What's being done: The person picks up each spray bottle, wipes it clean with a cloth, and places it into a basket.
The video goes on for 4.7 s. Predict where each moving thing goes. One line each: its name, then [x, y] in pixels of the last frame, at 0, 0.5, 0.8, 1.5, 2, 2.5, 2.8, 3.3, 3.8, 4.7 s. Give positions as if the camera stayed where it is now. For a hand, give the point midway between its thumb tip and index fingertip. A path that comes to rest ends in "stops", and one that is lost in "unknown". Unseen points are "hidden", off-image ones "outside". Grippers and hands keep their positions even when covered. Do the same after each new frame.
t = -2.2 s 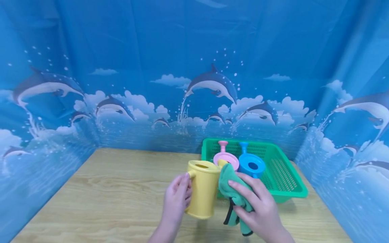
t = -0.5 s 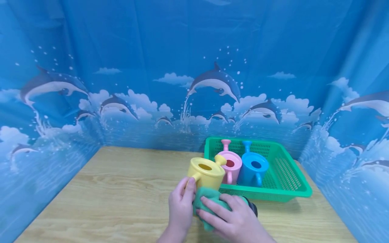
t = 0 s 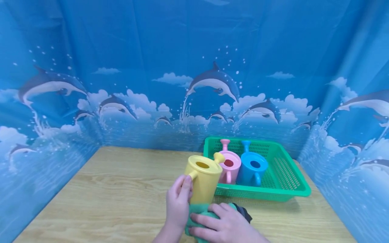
green cloth with black trim: [210, 217] [211, 218] [214, 209] [215, 205] [206, 218] [213, 209] [223, 195] [217, 202] [210, 213] [223, 195]
left hand: [190, 184] [191, 184] [191, 184] [191, 185] [186, 182] [189, 184] [190, 185] [185, 185] [179, 181] [188, 186]
right hand: [192, 235] [197, 235] [204, 219] [205, 218] [196, 235] [203, 222] [215, 206] [208, 213] [200, 230] [217, 205]

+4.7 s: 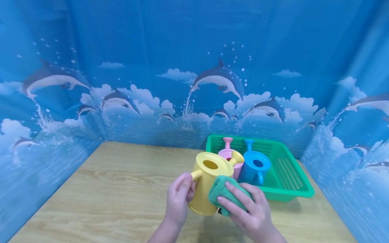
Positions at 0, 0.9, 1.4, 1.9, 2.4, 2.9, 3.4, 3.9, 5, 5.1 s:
yellow watering can: [207, 182] [197, 175] [201, 176] [207, 184] [200, 177] [199, 176] [207, 183] [201, 178] [208, 183] [208, 183]
green cloth with black trim: [226, 193] [211, 209] [216, 204] [229, 192] [217, 202] [217, 204] [230, 195] [225, 198] [236, 196] [236, 196]
left hand: [191, 183] [173, 173] [178, 175] [186, 180] [175, 174] [173, 173] [184, 178] [175, 175] [183, 179] [183, 179]
right hand: [220, 203] [200, 223] [206, 215] [226, 197] [209, 213] [210, 215] [226, 197] [220, 200] [234, 189] [234, 188]

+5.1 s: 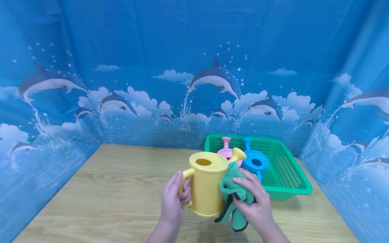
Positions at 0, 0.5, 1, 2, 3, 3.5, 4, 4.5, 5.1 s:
yellow watering can: [206, 183] [194, 174] [191, 171] [210, 183] [200, 175] [209, 182] [196, 171] [195, 170] [207, 175]
green cloth with black trim: [234, 196] [225, 203] [227, 207] [241, 200] [233, 205] [240, 201] [230, 205] [235, 209] [236, 202]
left hand: [181, 180] [165, 175] [161, 175] [179, 184] [168, 180] [177, 185] [164, 182] [162, 182] [178, 189]
right hand: [232, 188] [218, 199] [221, 202] [240, 186] [228, 194] [239, 185] [223, 194] [224, 195] [234, 183]

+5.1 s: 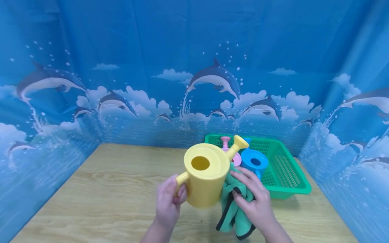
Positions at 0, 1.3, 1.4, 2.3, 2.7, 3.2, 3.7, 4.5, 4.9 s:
yellow watering can: [206, 175] [200, 173] [203, 175] [195, 173] [194, 171] [193, 170] [193, 172] [191, 174] [192, 180]
green cloth with black trim: [235, 202] [233, 205] [235, 204] [229, 209] [234, 212] [235, 212] [241, 208] [243, 205] [245, 203]
left hand: [177, 188] [165, 183] [166, 184] [161, 182] [160, 181] [165, 179] [174, 181] [186, 193] [189, 197]
right hand: [233, 183] [229, 184] [234, 181] [223, 189] [220, 196] [221, 195] [228, 189] [232, 184] [234, 182]

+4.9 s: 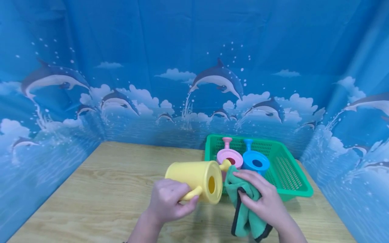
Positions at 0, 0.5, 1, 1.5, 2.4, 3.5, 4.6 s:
yellow watering can: [194, 180] [196, 184] [198, 187] [194, 185] [183, 180] [190, 185] [197, 197]
green cloth with black trim: [246, 205] [249, 204] [248, 204] [225, 194] [199, 182] [234, 194] [215, 175]
left hand: [191, 197] [192, 203] [195, 207] [201, 211] [201, 206] [193, 209] [191, 214]
right hand: [236, 184] [240, 183] [239, 181] [213, 193] [196, 190] [209, 193] [187, 165]

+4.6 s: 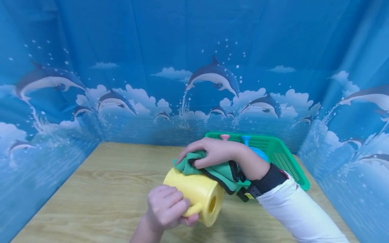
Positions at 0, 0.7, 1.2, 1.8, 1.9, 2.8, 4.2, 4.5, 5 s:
yellow watering can: [195, 194] [189, 191] [198, 197] [188, 191] [187, 190] [195, 196] [192, 199] [189, 201] [187, 198]
green cloth with black trim: [213, 171] [236, 176] [214, 170] [229, 175] [232, 176] [219, 173] [232, 182] [242, 188] [253, 187]
left hand: [189, 211] [182, 212] [186, 218] [177, 207] [176, 206] [183, 215] [173, 211] [171, 210] [167, 209]
right hand: [185, 163] [207, 166] [188, 162] [200, 163] [202, 163] [190, 164] [200, 177] [209, 184] [224, 179]

